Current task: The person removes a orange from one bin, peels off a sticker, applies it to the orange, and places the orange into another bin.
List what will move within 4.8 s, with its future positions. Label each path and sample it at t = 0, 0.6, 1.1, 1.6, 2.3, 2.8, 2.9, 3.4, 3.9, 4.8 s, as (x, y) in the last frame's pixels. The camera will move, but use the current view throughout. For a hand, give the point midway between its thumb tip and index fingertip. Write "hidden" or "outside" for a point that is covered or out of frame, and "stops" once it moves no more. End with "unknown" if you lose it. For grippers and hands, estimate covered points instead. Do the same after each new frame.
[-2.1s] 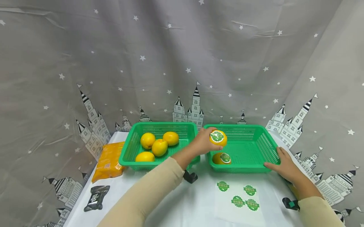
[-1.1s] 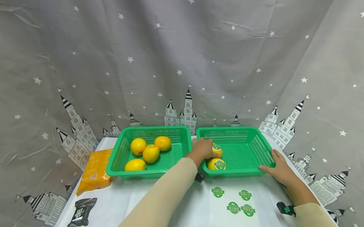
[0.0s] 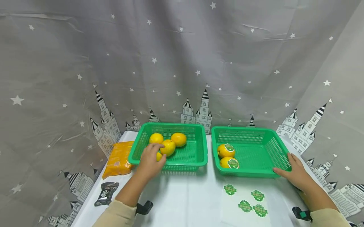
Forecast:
orange: (158, 156) (158, 156) (158, 156) (158, 156) (152, 157) (159, 148) (163, 151) (182, 192) (187, 199) (187, 199)
left hand: (160, 150) (135, 152) stops
right hand: (275, 159) (274, 159) (225, 153) (154, 152) (145, 156) (153, 148) (157, 151) (176, 190) (182, 195) (220, 190)

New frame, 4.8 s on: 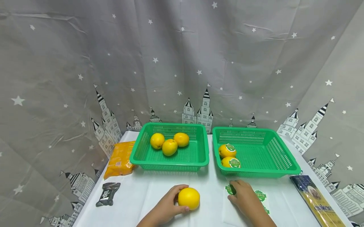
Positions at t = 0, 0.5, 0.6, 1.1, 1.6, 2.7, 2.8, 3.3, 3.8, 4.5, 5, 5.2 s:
round green sticker: (230, 189) (229, 190) (229, 189) (229, 188) (232, 184) (189, 192) (189, 192) (188, 193) (191, 195) stops
right hand: (222, 190) (223, 192) (223, 192) (224, 189) (226, 185) (183, 196) (183, 196) (182, 200) unknown

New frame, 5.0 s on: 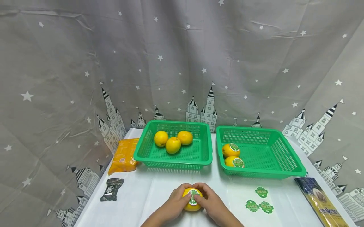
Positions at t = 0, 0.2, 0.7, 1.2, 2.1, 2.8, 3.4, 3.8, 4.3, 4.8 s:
round green sticker: (193, 197) (193, 196) (192, 197) (192, 199) (192, 199) (192, 199) (193, 200) (192, 202) stops
left hand: (186, 189) (184, 188) (187, 194) (189, 196) (183, 188) (186, 189) (186, 190) (188, 194) (189, 197) (188, 199)

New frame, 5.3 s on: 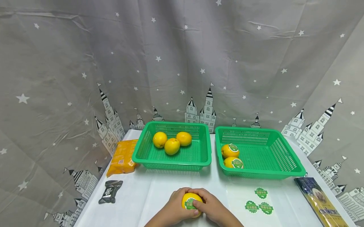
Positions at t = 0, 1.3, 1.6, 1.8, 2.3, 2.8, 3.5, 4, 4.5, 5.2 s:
orange: (192, 204) (192, 204) (192, 201) (193, 201) (213, 187) (252, 158) (253, 164) stops
round green sticker: (191, 204) (192, 203) (192, 199) (193, 199) (213, 184) (251, 155) (256, 164) stops
left hand: (189, 199) (187, 200) (189, 198) (189, 200) (210, 185) (247, 155) (245, 161) (230, 151) (146, 141) (141, 148)
right hand: (183, 194) (233, 176) (281, 154) (280, 158) stops

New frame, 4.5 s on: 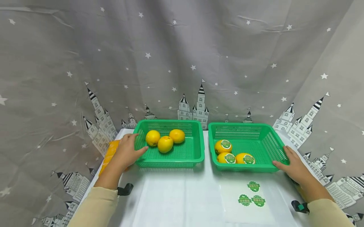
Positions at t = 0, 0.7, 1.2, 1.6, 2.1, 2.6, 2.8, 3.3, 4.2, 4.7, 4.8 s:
orange: (166, 144) (166, 144) (166, 144) (165, 146) (167, 139) (185, 189) stops
left hand: (138, 140) (133, 147) (133, 147) (133, 147) (133, 148) (133, 147) (133, 148) (178, 184) (179, 189) stops
right hand: (271, 152) (260, 148) (166, 141) (156, 144) (160, 139) (181, 185) (181, 188) (183, 186) (232, 197) (234, 201) (234, 201)

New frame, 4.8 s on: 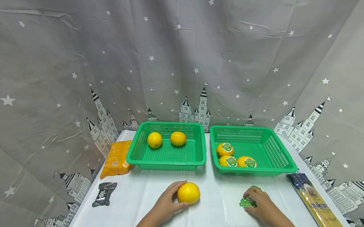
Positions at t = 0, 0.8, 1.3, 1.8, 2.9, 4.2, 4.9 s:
round green sticker: (245, 203) (244, 201) (232, 196) (198, 191) (190, 192) (189, 195) (190, 196)
right hand: (236, 204) (239, 197) (224, 190) (191, 186) (181, 187) (185, 185) (182, 185)

